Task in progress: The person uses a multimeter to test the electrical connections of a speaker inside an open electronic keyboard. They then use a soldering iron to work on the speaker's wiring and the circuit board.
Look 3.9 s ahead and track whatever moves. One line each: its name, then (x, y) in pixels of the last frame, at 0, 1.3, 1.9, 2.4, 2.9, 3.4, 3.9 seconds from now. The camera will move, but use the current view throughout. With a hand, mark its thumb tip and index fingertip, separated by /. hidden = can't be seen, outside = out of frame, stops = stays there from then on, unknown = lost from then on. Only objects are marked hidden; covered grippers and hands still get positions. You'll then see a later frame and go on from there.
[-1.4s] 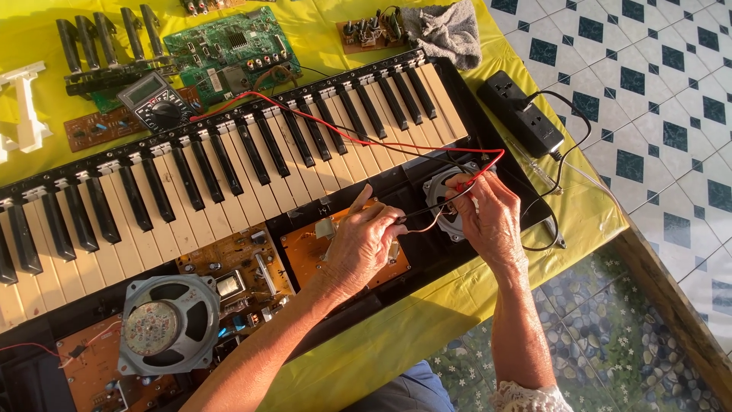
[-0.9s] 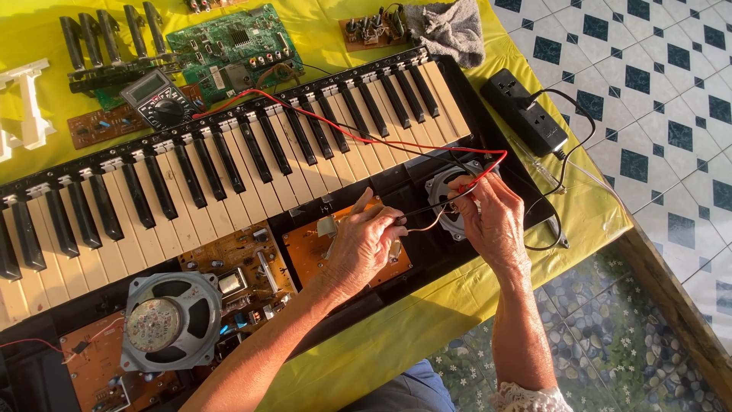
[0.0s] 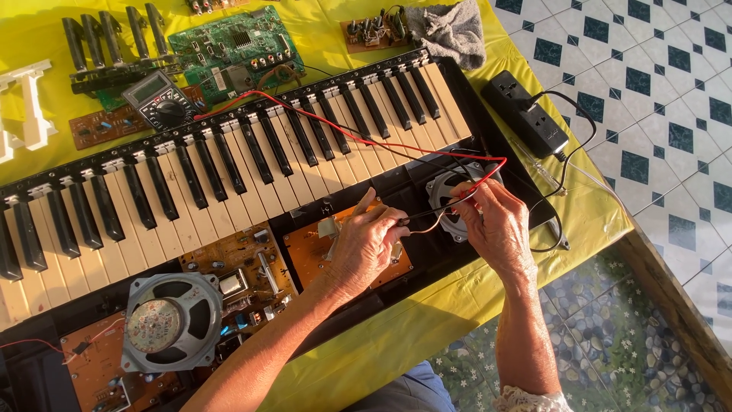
black test probe with lead: (403, 221) (402, 220) (403, 223) (404, 227) (408, 233) (416, 236) (417, 238)

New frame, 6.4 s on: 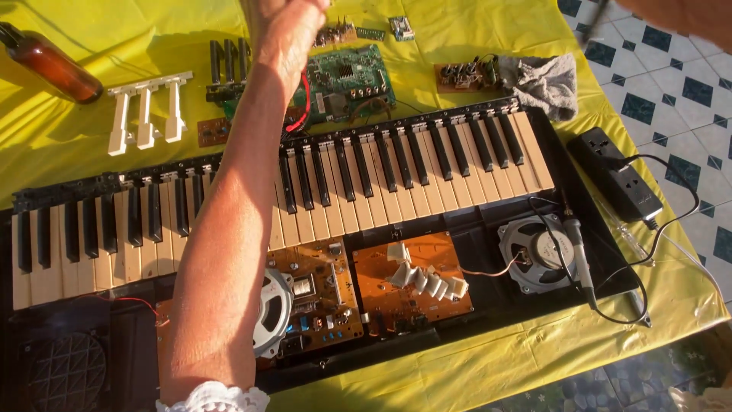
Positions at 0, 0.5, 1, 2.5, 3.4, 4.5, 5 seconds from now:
black digital multimeter: hidden (234, 131) (254, 143) (237, 146) stops
red test probe with lead: hidden outside (279, 39) (490, 80) (491, 87) stops
left hand: outside outside (274, 40)/(273, 30) (310, 109)/(312, 82) (234, 156)/(265, 172) (313, 400)/(319, 390) (223, 411)/(228, 406)

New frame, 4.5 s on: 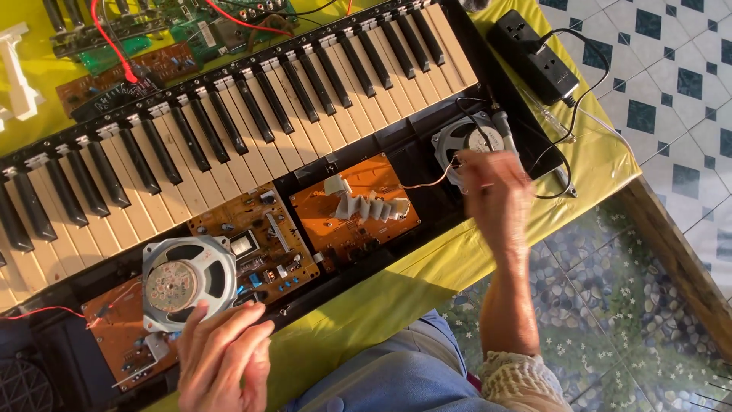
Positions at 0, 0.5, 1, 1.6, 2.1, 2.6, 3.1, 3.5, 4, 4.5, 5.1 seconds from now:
grey corded soldering iron: (506, 135) (517, 130) (460, 168) (296, 276) (333, 282) (332, 208) (280, 255) (241, 334) (299, 227) (301, 199) (319, 186)
left hand: (265, 337)/(270, 327) (164, 375)/(168, 368) (171, 396)/(188, 366) (267, 285)/(263, 269) (292, 288)/(280, 282) (100, 381)/(50, 370) (199, 347)/(189, 340) (151, 366)/(144, 361) (188, 339)/(86, 335) (219, 326)/(111, 316) (224, 323)/(115, 311)
right hand: (467, 163)/(461, 158) (531, 141)/(525, 139) unknown

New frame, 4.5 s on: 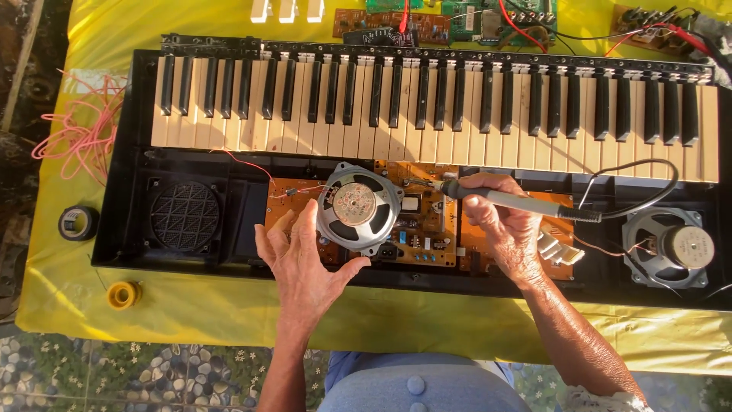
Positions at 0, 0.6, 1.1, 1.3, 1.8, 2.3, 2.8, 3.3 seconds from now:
grey corded soldering iron: (512, 200) (544, 199) (517, 216) (511, 219) (519, 229) (517, 230) (517, 227) (525, 233)
right hand: (470, 195)/(467, 184) (496, 192)/(481, 192) (471, 208)/(470, 205) (466, 212)/(467, 211) (465, 207)/(477, 226) (466, 207)/(478, 228) (482, 208)/(488, 230) (467, 212)/(483, 232)

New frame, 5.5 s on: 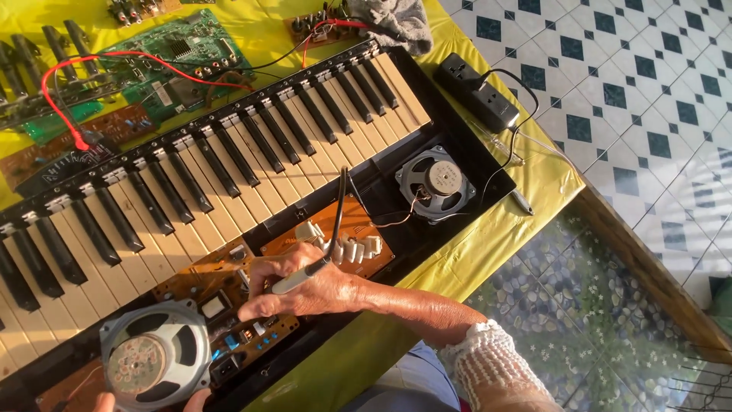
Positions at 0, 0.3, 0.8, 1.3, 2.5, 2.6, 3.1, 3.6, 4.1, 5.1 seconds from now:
grey corded soldering iron: (291, 282) (273, 265) (287, 275) (275, 272) (268, 239) (267, 240) (269, 238) (271, 241) (268, 245) (234, 271)
left hand: (216, 378)/(130, 372) (203, 386)/(106, 393) (202, 387)/(101, 400) (203, 386)/(102, 400) (205, 383)/(109, 396) stops
right hand: (249, 312)/(273, 309) (248, 301)/(237, 289) (254, 307)/(252, 293) (249, 304)/(244, 293) (238, 272)/(247, 276) (239, 274)/(247, 275) (241, 274)/(243, 270) (243, 272)/(250, 278) (242, 276)/(250, 282) (219, 303)/(213, 309)

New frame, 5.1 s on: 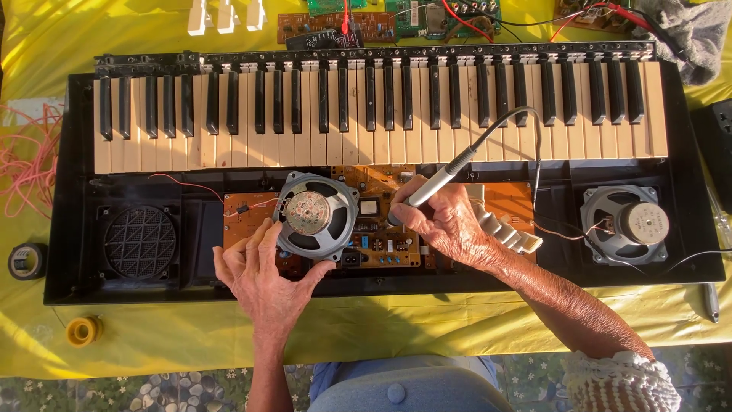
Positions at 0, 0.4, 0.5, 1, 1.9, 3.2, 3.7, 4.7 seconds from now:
grey corded soldering iron: (428, 189) (408, 190) (396, 198) (389, 203) (382, 208) (387, 222) (397, 220) (388, 227)
right hand: (402, 207)/(391, 209) (386, 208)/(372, 209) (379, 209)/(367, 211) (368, 218)/(359, 221) (360, 235)/(359, 240) (376, 242)/(384, 251) (384, 242)/(396, 253) (393, 242)/(401, 249)

